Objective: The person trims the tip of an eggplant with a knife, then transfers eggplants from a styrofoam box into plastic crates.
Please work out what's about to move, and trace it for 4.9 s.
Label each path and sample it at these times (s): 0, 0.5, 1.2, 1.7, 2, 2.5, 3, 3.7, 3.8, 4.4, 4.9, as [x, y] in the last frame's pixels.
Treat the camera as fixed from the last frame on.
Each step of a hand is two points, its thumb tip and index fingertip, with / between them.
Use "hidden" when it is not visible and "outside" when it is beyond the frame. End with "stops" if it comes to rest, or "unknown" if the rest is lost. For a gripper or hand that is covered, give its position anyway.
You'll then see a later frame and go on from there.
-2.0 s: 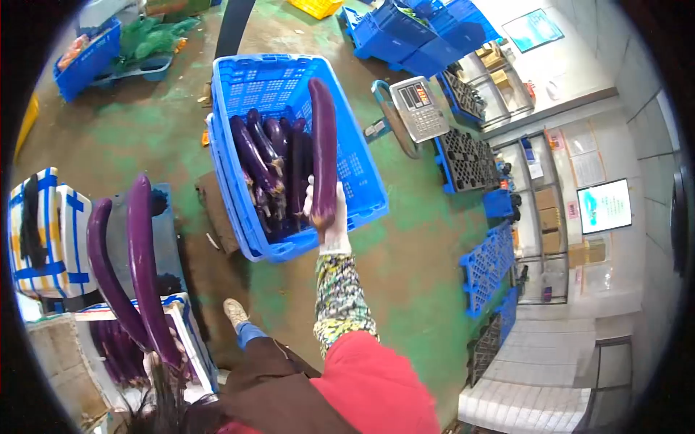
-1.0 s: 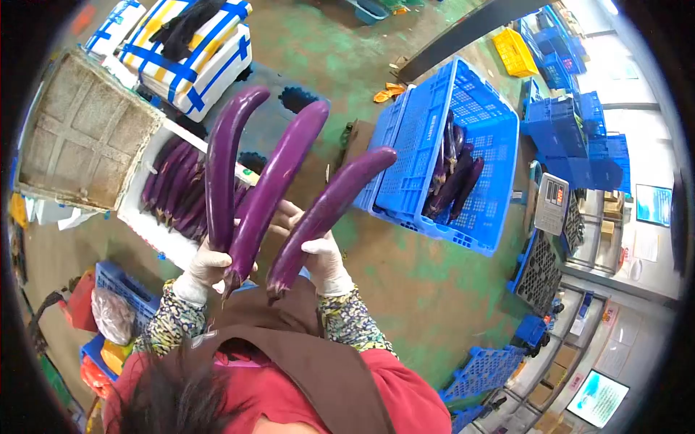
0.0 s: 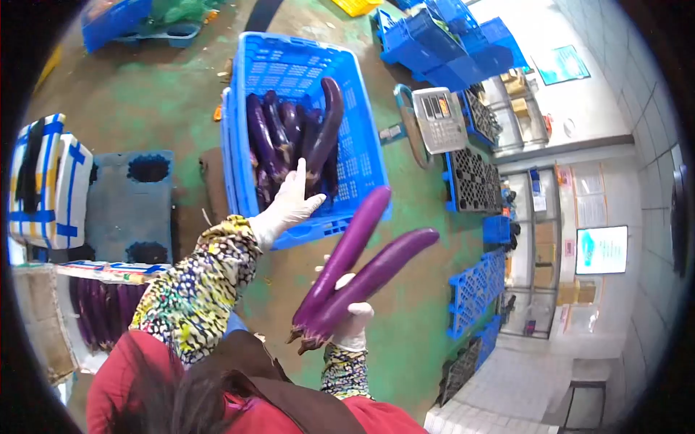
long purple eggplant: [367, 280] [235, 284] [134, 405] [124, 402] [115, 381] [127, 407] outside outside outside hidden hidden
bright purple eggplant: [345, 255] [194, 285] [137, 421] [127, 415] [120, 396] [135, 421] outside outside outside hidden hidden
curved purple eggplant: [328, 130] [318, 153] stops
left hand: [318, 199]/[298, 161] [185, 286]/[197, 273] [136, 430]/[126, 410] [125, 416]/[121, 404] [107, 397]/[111, 384] [132, 428]/[125, 413] outside outside outside outside [125, 409]/[121, 404]
right hand: [354, 307]/[339, 282] [244, 328]/[223, 314] [156, 428]/[144, 410] [144, 423]/[132, 405] [131, 400]/[120, 382] [143, 419]/[126, 401] outside outside outside outside [145, 378]/[145, 375]

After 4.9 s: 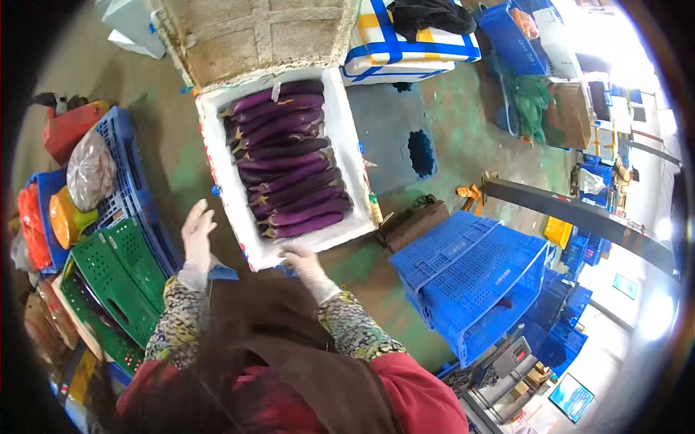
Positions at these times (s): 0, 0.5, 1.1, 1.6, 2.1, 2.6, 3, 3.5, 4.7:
thick purple eggplant: hidden hidden [288, 124] [286, 125] [304, 142] [350, 214] [398, 277] [383, 321] [509, 309]
scarred purple eggplant: hidden hidden hidden [284, 117] [296, 130] [330, 200] [378, 254] [357, 268] [521, 328]
long dark purple eggplant: [277, 114] [277, 114] [277, 114] [272, 107] [279, 121] [301, 189] [339, 231] [327, 246] [531, 315]
left hand: [203, 216]/[200, 203] [247, 113]/[241, 98] [256, 122]/[253, 103] [260, 120]/[262, 106] [273, 146]/[277, 138] [297, 255]/[300, 232] [342, 314]/[341, 278] [321, 336]/[308, 307] [505, 364]/[498, 333]
right hand: [284, 255]/[280, 246] [284, 147]/[283, 147] [271, 123]/[270, 129] [270, 127]/[269, 123] [286, 148]/[287, 140] [325, 252]/[330, 226] [379, 317]/[371, 283] [355, 370]/[347, 335] [493, 326]/[495, 325]

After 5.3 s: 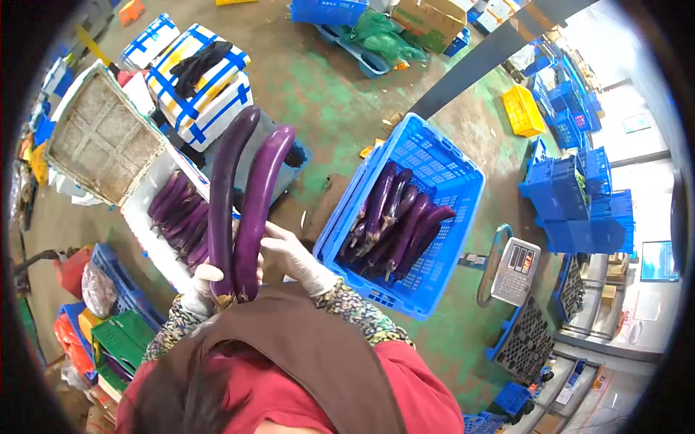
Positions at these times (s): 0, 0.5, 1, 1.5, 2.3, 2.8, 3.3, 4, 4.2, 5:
scarred purple eggplant: [255, 212] [325, 204] [383, 231] [409, 225] [411, 224] [411, 224] [411, 224] [411, 224] [411, 224] hidden
long dark purple eggplant: [221, 201] [187, 201] [234, 201] [254, 207] [328, 230] [363, 232] [424, 241] [467, 265] [467, 265] hidden
left hand: [218, 272]/[252, 248] [203, 282]/[204, 234] [233, 281]/[235, 237] [246, 277]/[255, 244] [277, 274]/[289, 237] [299, 269]/[322, 250] [271, 258]/[283, 234] [257, 259]/[267, 239] [260, 269]/[269, 247] [122, 293]/[117, 279]
right hand: [262, 242]/[251, 224] [335, 213]/[311, 201] [402, 242]/[366, 226] [401, 233]/[419, 221] [340, 231]/[335, 220] [348, 242]/[346, 229] [419, 242]/[425, 234] [513, 403]/[504, 394] [494, 433]/[456, 423] unknown

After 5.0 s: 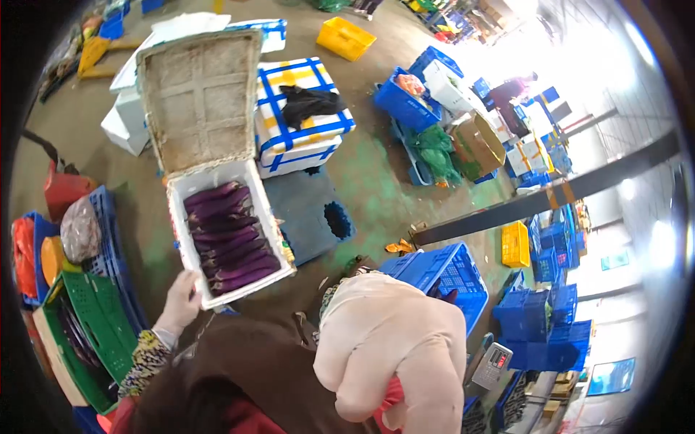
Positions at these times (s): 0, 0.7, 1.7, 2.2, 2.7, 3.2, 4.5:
long glossy eggplant: hidden [224, 262] [232, 234] [195, 250] [186, 258] [185, 261] [181, 209]
pair of purple eggplants: hidden [234, 248] [234, 248] [234, 248] [234, 248] [234, 245] [218, 218]
left hand: [199, 293]/[199, 275] [173, 268]/[172, 255] [217, 258]/[224, 256] [199, 257]/[203, 257] [193, 268]/[195, 264] [193, 269]/[195, 266] [179, 230]/[197, 228]
right hand: [458, 422]/[432, 431] [248, 262]/[249, 264] [237, 232]/[235, 231] [222, 250]/[221, 249] [213, 258]/[211, 251] [212, 260]/[209, 251] [201, 254]/[227, 224]

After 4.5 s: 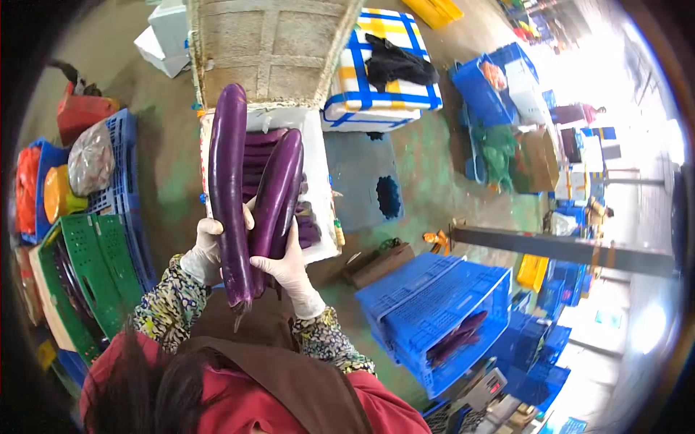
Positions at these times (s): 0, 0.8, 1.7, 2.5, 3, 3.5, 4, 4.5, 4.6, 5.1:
long glossy eggplant: [227, 195] [491, 348] [468, 345] [407, 334] [430, 333] [484, 362] [489, 356] hidden hidden hidden
pair of purple eggplants: [277, 201] [466, 349] [450, 340] [403, 325] [412, 328] [467, 355] [458, 340] [458, 340] [458, 340] hidden
left hand: [220, 229]/[250, 225] [478, 363]/[477, 351] [460, 348]/[458, 342] [395, 333]/[396, 333] [422, 335]/[422, 326] [463, 374]/[471, 357] [417, 323]/[417, 306] [316, 308]/[310, 291] [278, 296]/[271, 279] [192, 248]/[193, 240]
right hand: [251, 263]/[290, 211] [458, 376]/[456, 353] [453, 366]/[455, 349] [427, 347]/[401, 354] [421, 366]/[422, 341] [473, 371]/[476, 359] [462, 362]/[463, 358] [401, 323]/[398, 315] [365, 310]/[360, 302] [277, 268]/[276, 263]

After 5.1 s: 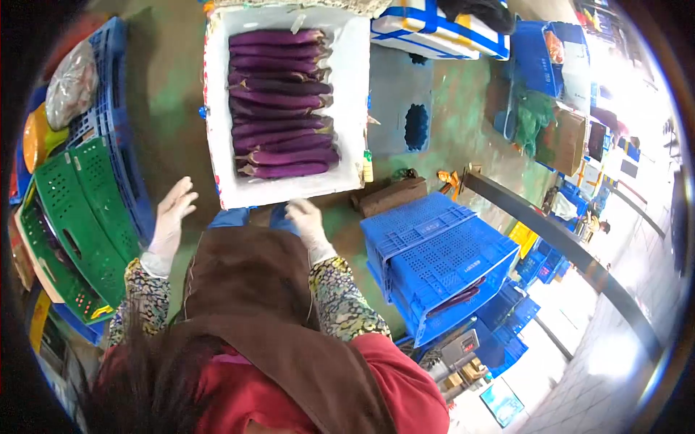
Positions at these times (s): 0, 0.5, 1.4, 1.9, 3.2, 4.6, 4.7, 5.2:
straight purple eggplant: [287, 170] [289, 158] [294, 133] [300, 144] [403, 335] [455, 355] [451, 358] [432, 337]
pair of slim eggplants: [288, 152] [294, 151] [305, 148] [309, 171] [484, 318] [428, 324] stops
left hand: [186, 197]/[187, 180] [273, 167]/[273, 134] [280, 164]/[278, 153] [277, 214]/[275, 180] [304, 400]/[315, 349] [396, 389]/[435, 384] [392, 393]/[426, 384] [373, 377]/[410, 375]
right hand: [290, 208]/[289, 201] [272, 170]/[266, 184] [288, 153]/[287, 153] [295, 197]/[282, 188] [475, 335]/[481, 312] [475, 348]/[486, 330] [471, 356]/[487, 336] [484, 330]/[484, 325]

